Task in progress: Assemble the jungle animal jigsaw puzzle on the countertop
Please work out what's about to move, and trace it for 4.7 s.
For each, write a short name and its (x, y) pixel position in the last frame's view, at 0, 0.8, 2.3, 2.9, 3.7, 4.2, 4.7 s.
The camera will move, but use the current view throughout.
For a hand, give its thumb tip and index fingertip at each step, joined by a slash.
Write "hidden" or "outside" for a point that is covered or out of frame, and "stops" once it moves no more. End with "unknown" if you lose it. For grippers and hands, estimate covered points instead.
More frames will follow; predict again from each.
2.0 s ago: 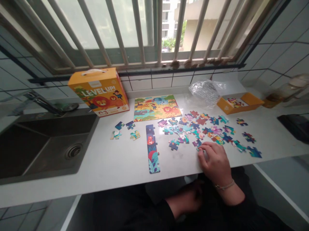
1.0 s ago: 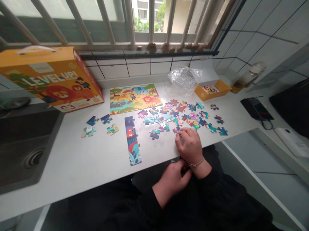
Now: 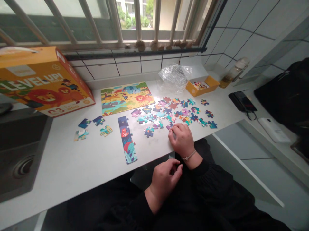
left hand: (180, 166)/(180, 164) (185, 164)/(182, 163) (173, 164)/(176, 163) (178, 166)/(176, 162) (183, 166)/(184, 163) (180, 165)/(179, 163) (184, 167)/(180, 163)

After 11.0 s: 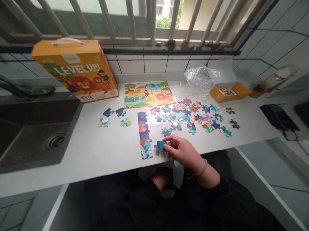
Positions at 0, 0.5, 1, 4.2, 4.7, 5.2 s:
dark blue and teal puzzle piece: (161, 147) (181, 140) (244, 131) (240, 134) stops
right hand: (163, 147)/(162, 143) (184, 139)/(186, 140) (248, 130)/(249, 131) (242, 118)/(247, 114) (179, 115)/(178, 111) (171, 121)/(169, 113)

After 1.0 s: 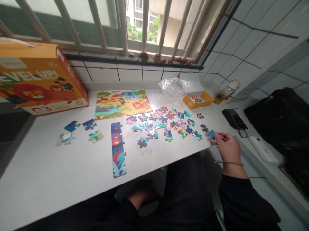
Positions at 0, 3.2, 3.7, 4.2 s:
right hand: (214, 134)/(216, 134) (210, 123)/(213, 119) (155, 125)/(154, 120) (148, 130)/(147, 123)

